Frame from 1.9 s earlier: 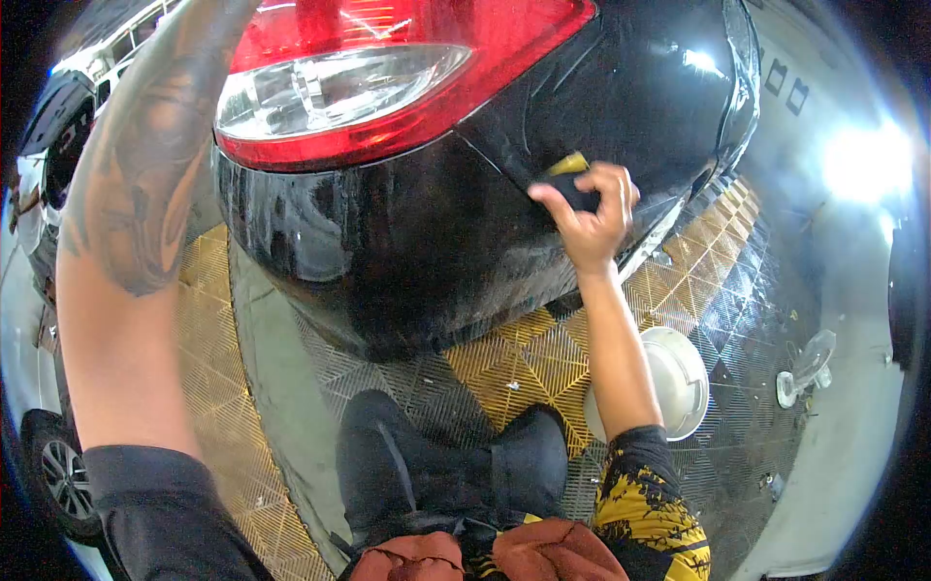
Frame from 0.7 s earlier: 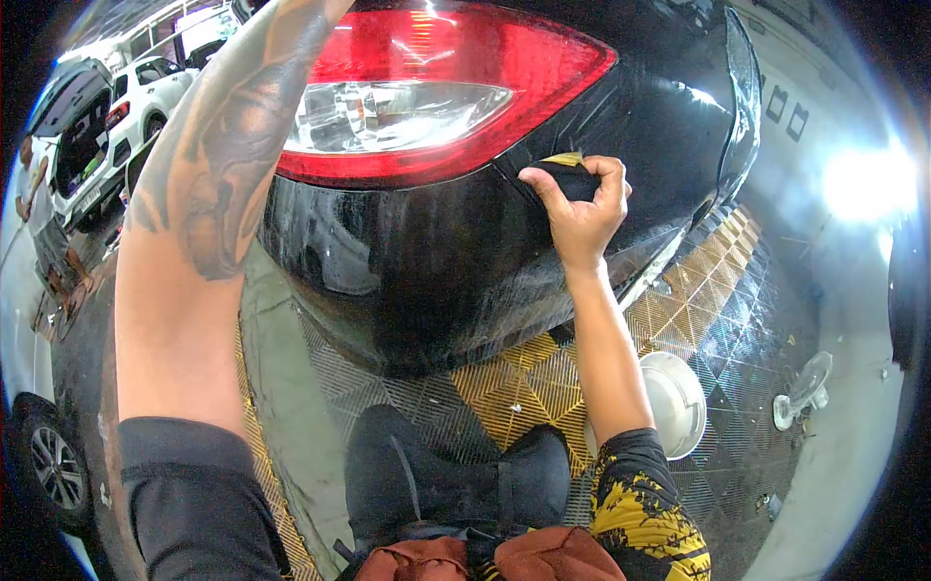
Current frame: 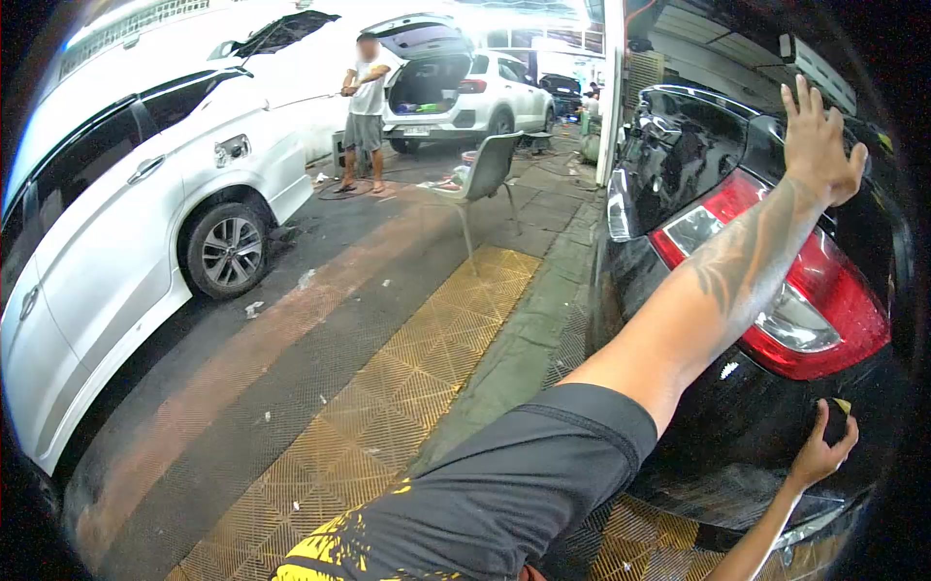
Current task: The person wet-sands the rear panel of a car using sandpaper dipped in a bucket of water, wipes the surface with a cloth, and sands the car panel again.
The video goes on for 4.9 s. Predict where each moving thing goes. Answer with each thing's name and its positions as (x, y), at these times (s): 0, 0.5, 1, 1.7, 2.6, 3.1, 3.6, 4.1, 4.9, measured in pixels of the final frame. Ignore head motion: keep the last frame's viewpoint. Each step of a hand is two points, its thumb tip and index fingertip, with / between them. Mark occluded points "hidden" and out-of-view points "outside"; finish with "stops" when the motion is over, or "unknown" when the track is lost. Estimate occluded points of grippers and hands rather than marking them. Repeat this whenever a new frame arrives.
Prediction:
black sandpaper wrapped around a yellow sponge: (835, 421) (815, 461) (836, 438) (818, 437) (847, 418) (852, 407) (857, 395) (854, 397) (788, 554)
left hand: (859, 151)/(830, 111) (862, 152)/(833, 106) (864, 150)/(835, 99) (865, 151)/(843, 129) (844, 148)/(817, 110) unknown
right hand: (827, 412)/(845, 420) (815, 442)/(831, 458) (825, 422)/(843, 441) (806, 416)/(830, 435) (832, 393)/(847, 417) unknown

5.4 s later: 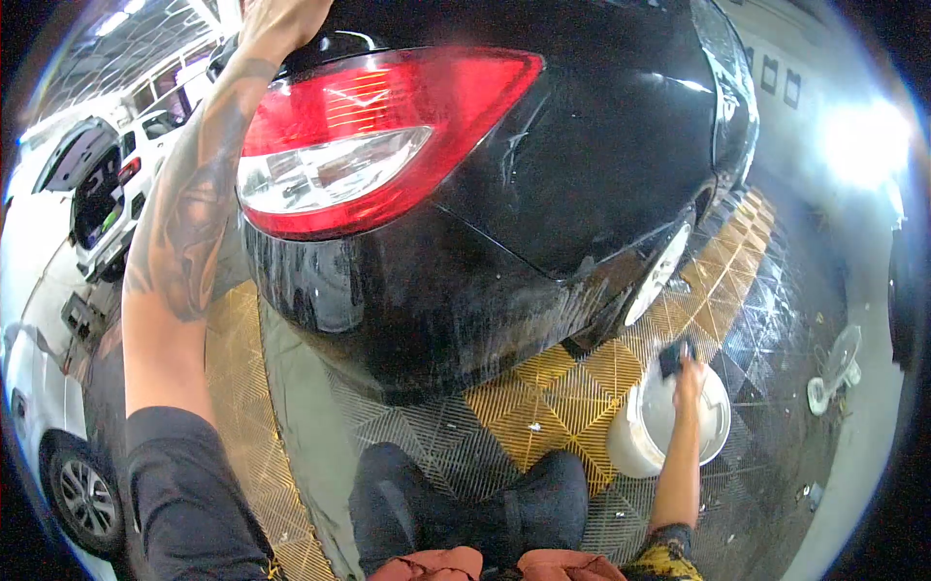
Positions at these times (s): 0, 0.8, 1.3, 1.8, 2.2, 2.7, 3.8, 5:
black sandpaper wrapped around a yellow sponge: (673, 357) (557, 128) (579, 158) (611, 198) (622, 207) (700, 390) (631, 322) (670, 421)
right hand: (683, 351)/(682, 348) (518, 152)/(567, 116) (557, 169)/(593, 141) (587, 211)/(616, 192) (610, 215)/(621, 198) (688, 392)/(693, 389) (631, 313)/(642, 307) (669, 418)/(672, 414)

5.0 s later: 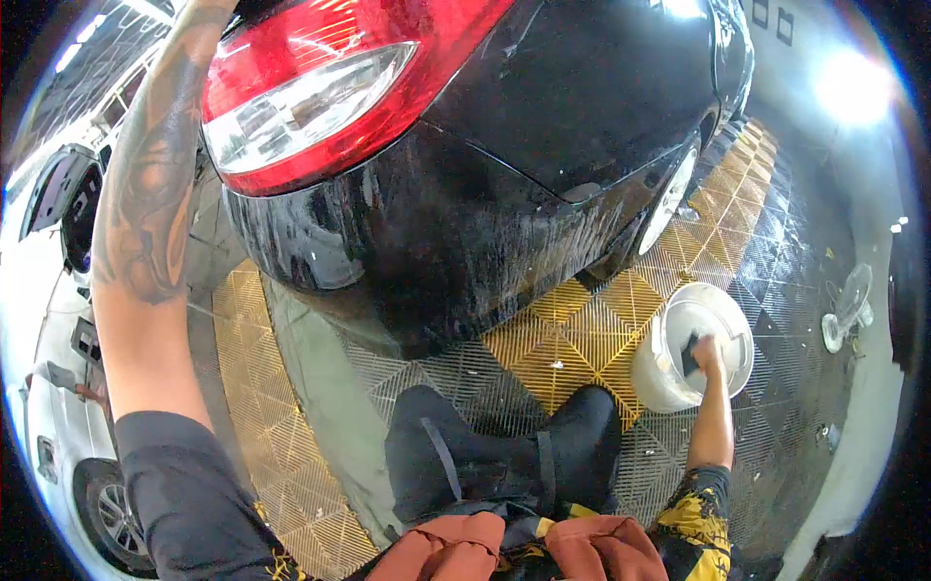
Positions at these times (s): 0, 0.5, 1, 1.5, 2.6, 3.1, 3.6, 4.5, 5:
black sandpaper wrapped around a yellow sponge: (692, 353) (688, 370) (683, 364) (615, 165) (618, 169) (597, 187) (631, 169) (596, 167) (569, 161)
right hand: (691, 350)/(694, 346) (692, 362)/(694, 361) (686, 361)/(693, 361) (589, 182)/(623, 163) (584, 174)/(624, 165) (573, 197)/(615, 182) (599, 179)/(636, 174) (565, 181)/(614, 162) (545, 174)/(599, 149)

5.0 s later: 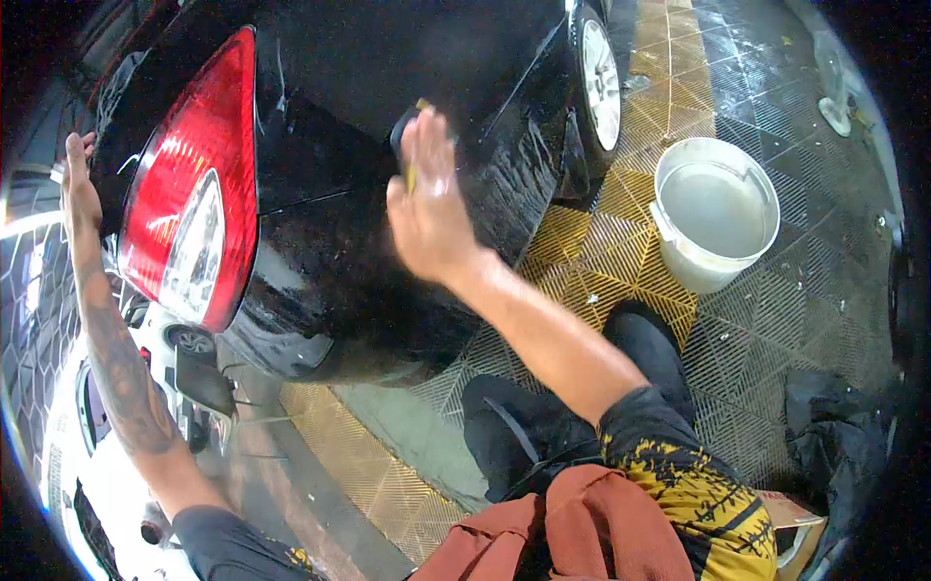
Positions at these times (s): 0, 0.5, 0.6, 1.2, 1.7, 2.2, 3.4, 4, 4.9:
black sandpaper wrapped around a yellow sponge: (410, 139) (465, 90) (441, 137) (476, 111) (492, 74) (458, 135) (426, 157) (422, 145) (464, 135)
left hand: (72, 139)/(86, 133) (88, 143)/(87, 134) (87, 149)/(84, 145) (65, 153)/(70, 161) (67, 149)/(72, 157) (56, 163)/(71, 171) (68, 145)/(76, 138) (70, 139)/(75, 138) (66, 153)/(75, 160)
right hand: (399, 167)/(430, 106) (432, 136)/(432, 115) (421, 156)/(418, 141) (460, 124)/(474, 95) (473, 107)/(485, 91) (445, 153)/(446, 124) (419, 177)/(435, 120) (416, 170)/(437, 109) (451, 145)/(459, 108)

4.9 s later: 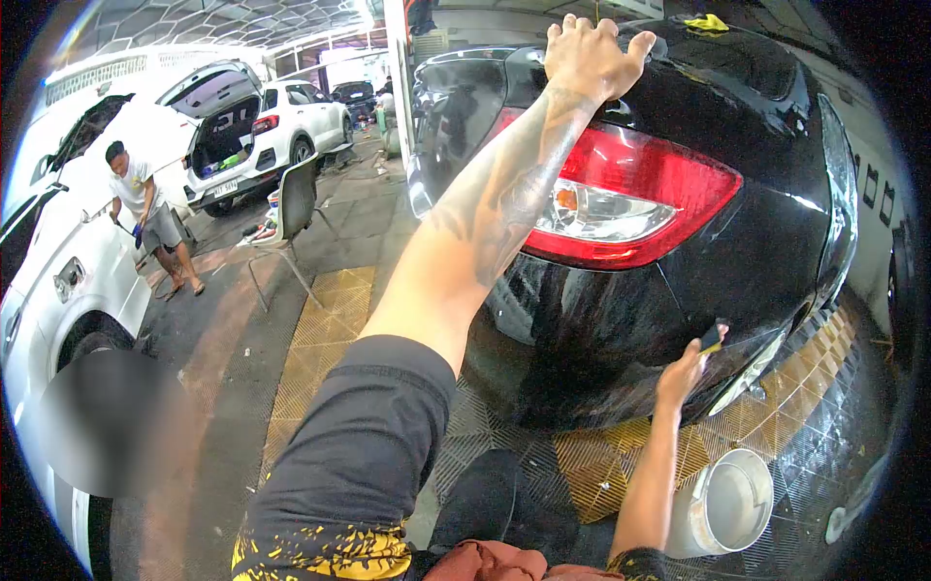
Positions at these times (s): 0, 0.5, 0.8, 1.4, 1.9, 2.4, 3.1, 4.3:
black sandpaper wrapped around a yellow sponge: (711, 340) (741, 325) (738, 327) (736, 333) (710, 333) (750, 302) (745, 293) (741, 327)
right hand: (704, 338)/(722, 325) (723, 328)/(740, 321) (714, 331)/(720, 326) (712, 335)/(738, 328) (698, 338)/(728, 325) (732, 307)/(755, 296) (727, 299)/(754, 285) (727, 330)/(739, 319)

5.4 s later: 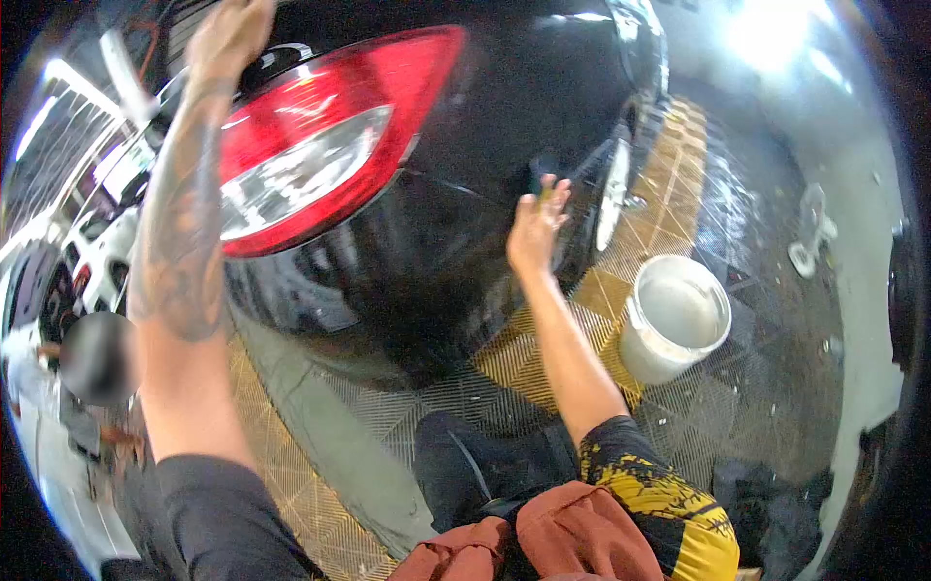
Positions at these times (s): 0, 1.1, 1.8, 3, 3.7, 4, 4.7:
black sandpaper wrapped around a yellow sponge: (544, 183) (551, 176) (572, 163) (543, 186) (511, 197) (517, 188) (549, 161)
left hand: outside outside outside outside outside outside outside/(241, 2)
right hand: (527, 198)/(555, 176) (536, 192)/(561, 176) (551, 175)/(570, 160) (518, 212)/(545, 195) (496, 219)/(526, 195) (506, 211)/(536, 186) (531, 179)/(558, 146)

